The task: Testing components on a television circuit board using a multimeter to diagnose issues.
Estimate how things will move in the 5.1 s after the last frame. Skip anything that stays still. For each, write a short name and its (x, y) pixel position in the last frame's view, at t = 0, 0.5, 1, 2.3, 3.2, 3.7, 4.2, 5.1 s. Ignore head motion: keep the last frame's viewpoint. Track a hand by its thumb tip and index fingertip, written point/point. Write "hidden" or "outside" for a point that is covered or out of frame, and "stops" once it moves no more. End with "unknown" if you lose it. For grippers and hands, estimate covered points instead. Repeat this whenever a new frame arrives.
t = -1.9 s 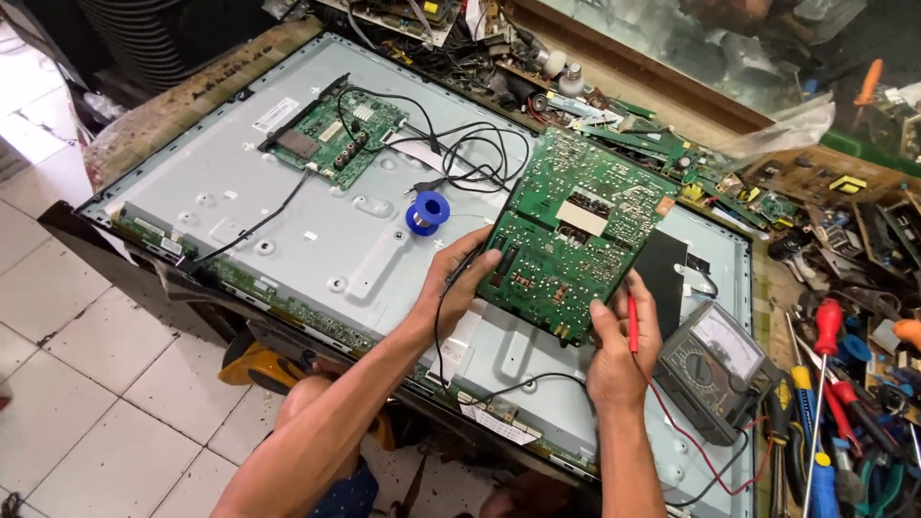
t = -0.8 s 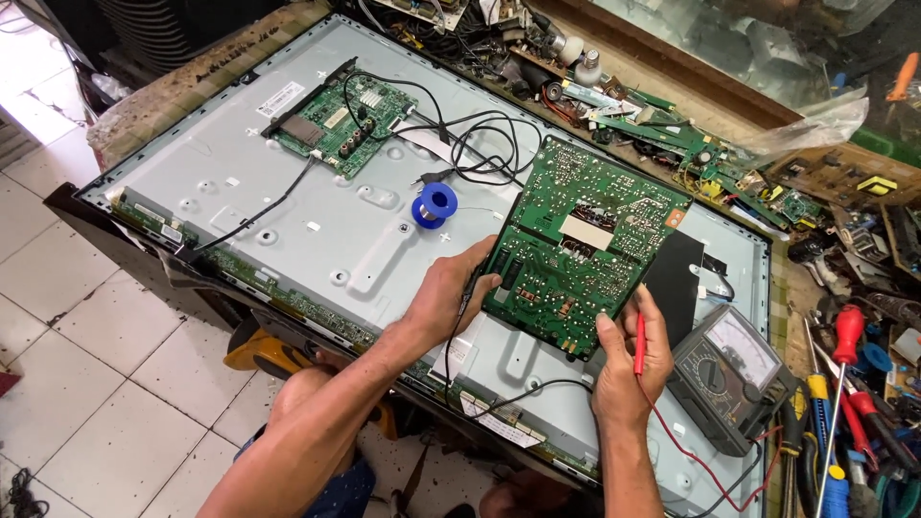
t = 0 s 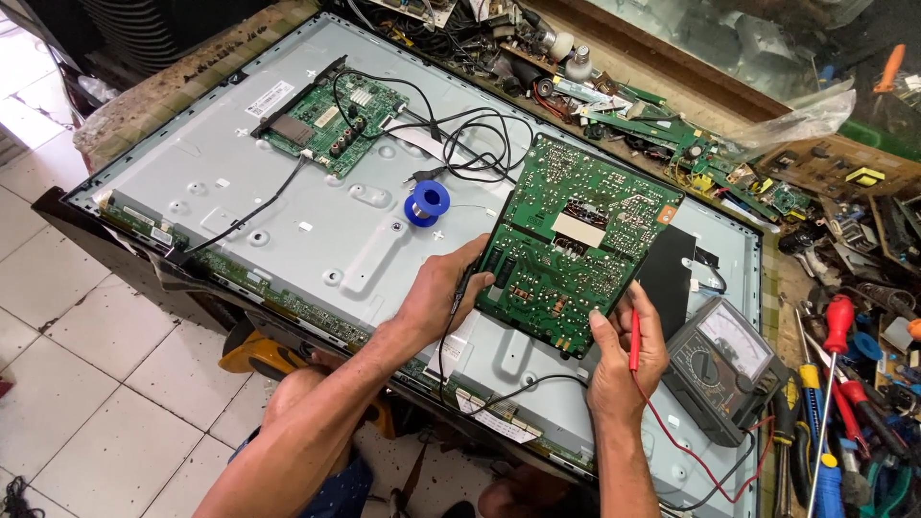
left hand: (488, 273)/(503, 236) (495, 277)/(502, 238) (495, 276)/(502, 239) (493, 280)/(500, 245) (493, 282)/(500, 247) (492, 283)/(497, 248) stops

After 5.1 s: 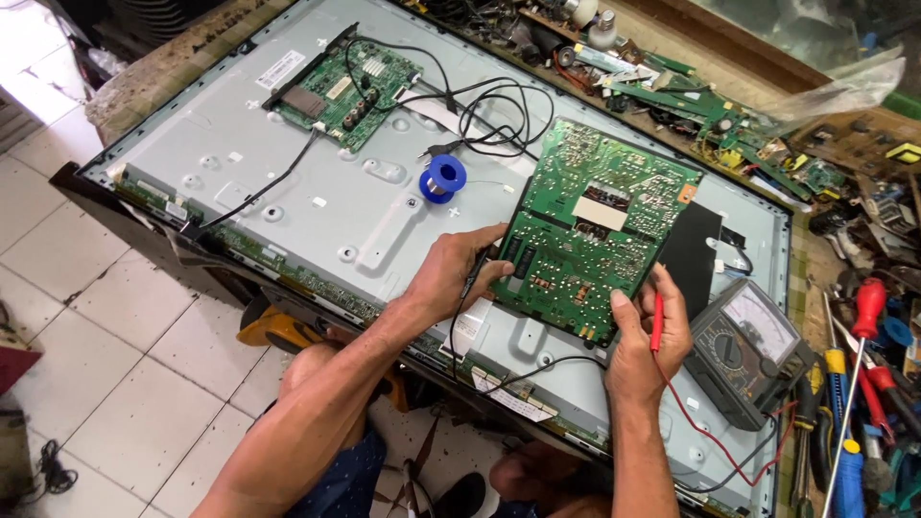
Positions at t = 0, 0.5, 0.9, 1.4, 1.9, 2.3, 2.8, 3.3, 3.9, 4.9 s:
large green power supply circuit board: (596, 229) (599, 225) (596, 226) (595, 229) (596, 228) (596, 230) (594, 232) (581, 241) (569, 272) (572, 281)
black multimeter probe: (476, 268) (477, 267) (480, 266) (478, 268) (481, 263) (482, 263) (479, 265) (485, 271) (510, 237) (496, 221)
left hand: (508, 265)/(513, 228) (517, 271)/(521, 231) (520, 266)/(520, 226) (518, 269)/(521, 230) (519, 270)/(522, 231) (519, 272)/(522, 234) (517, 273)/(519, 234) (521, 280)/(516, 245) (553, 224)/(567, 197) (535, 217)/(540, 205)
right hand: (618, 297)/(657, 264) (622, 296)/(661, 267) (622, 295)/(660, 267) (621, 298)/(659, 268) (617, 294)/(658, 264) (620, 293)/(656, 264) (630, 295)/(653, 265) (622, 308)/(643, 270) (609, 318)/(623, 289) (619, 287)/(654, 258)

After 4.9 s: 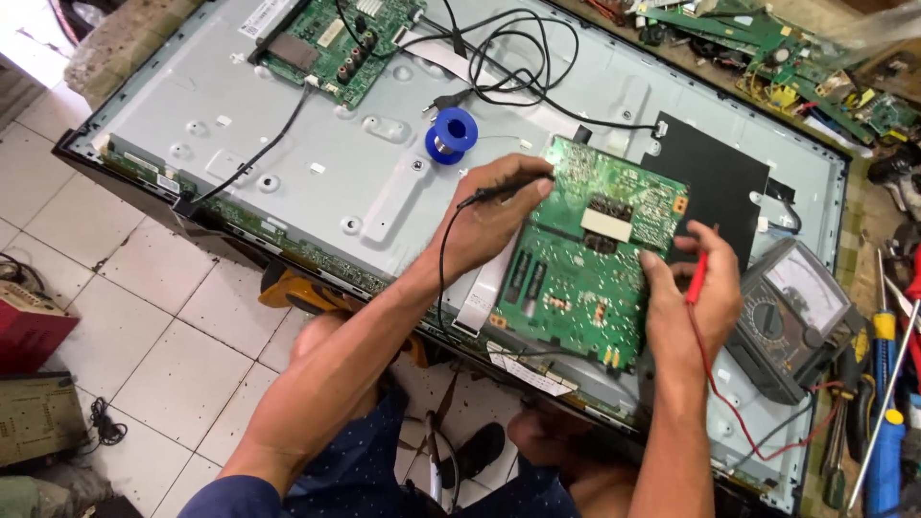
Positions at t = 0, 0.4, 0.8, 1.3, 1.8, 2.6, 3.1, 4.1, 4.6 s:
large green power supply circuit board: (593, 252) (598, 260) (605, 258) (595, 256) (580, 260) stops
red multimeter probe: (698, 276) (697, 284) (703, 294) (694, 292) (657, 292) (597, 265) stops
black multimeter probe: (507, 187) (511, 197) (506, 189) (503, 179) (496, 172) (506, 180) (507, 179) (513, 187) (506, 188)
left hand: (550, 182)/(557, 167) (557, 196)/(566, 179) (555, 183)/(564, 164) (546, 183)/(563, 164) (542, 182)/(551, 181) (548, 187)/(545, 176) (546, 188)/(545, 182) (545, 197)/(549, 192) (546, 202)/(550, 197)
right hand: (645, 255)/(687, 222) (657, 263)/(697, 237) (667, 260)/(707, 241) (656, 257)/(689, 242) (637, 255)/(649, 224) (570, 246)/(575, 235) stops

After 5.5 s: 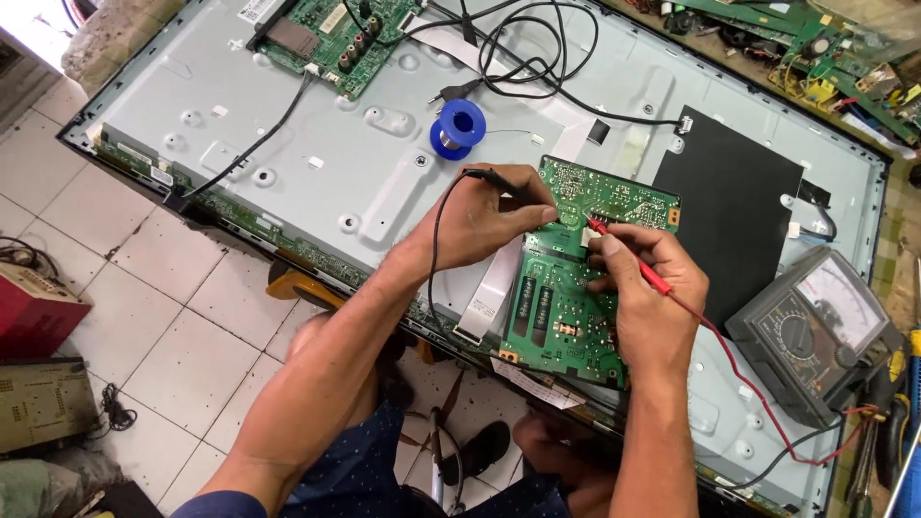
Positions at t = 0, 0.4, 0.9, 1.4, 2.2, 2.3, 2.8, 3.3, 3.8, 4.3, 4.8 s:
black multimeter probe: (512, 189) (519, 194) (519, 196) (520, 195) (519, 197) (519, 196) (517, 192) (524, 189) (533, 197) (533, 197) (522, 190)
left hand: (555, 211)/(557, 207) (559, 216)/(562, 214) (559, 218)/(560, 213) (559, 219)/(562, 214) (558, 220)/(567, 214) (557, 221)/(564, 215) (556, 216)/(560, 210) (564, 203)/(569, 199) (565, 202)/(575, 201) (566, 204)/(574, 203) (560, 204)/(564, 200)
right hand: (602, 236)/(606, 230) (598, 236)/(602, 227) (598, 234)/(600, 228) (594, 236)/(596, 229) (598, 237)/(596, 226) (597, 237)/(597, 226) (606, 242)/(603, 235) (601, 247)/(595, 243) (602, 251)/(594, 244) (601, 251)/(593, 244) (598, 239)/(600, 230)

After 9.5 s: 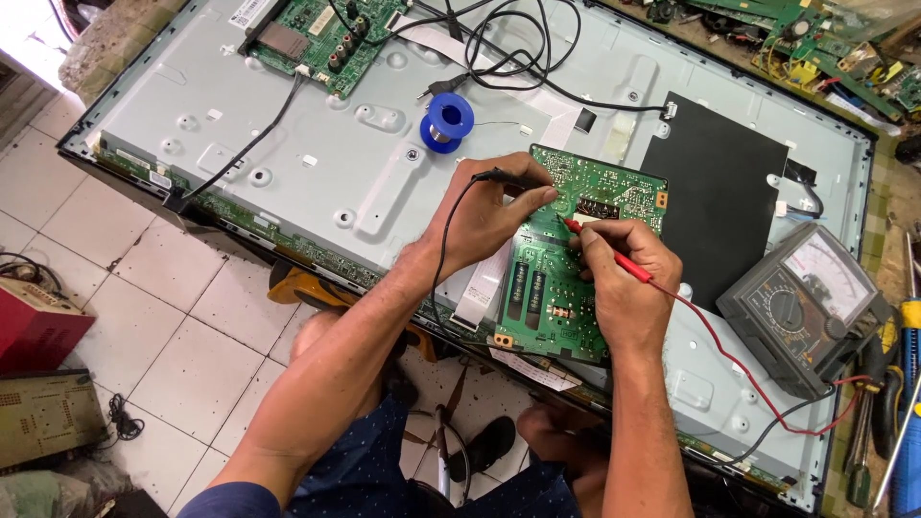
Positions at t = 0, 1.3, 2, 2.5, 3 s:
red multimeter probe: (610, 252) (614, 241) (610, 240) (613, 241) (627, 239)
black multimeter probe: (518, 181) (488, 152) (481, 150) (484, 151) (490, 158)
left hand: (553, 188)/(558, 186) (532, 154)/(528, 158) (524, 148)/(520, 155) (522, 148)/(519, 155) (532, 156)/(527, 162)
right hand: (587, 230)/(583, 226) (586, 222)/(598, 210) (579, 222)/(590, 212) (586, 220)/(596, 212) (604, 215)/(610, 207)

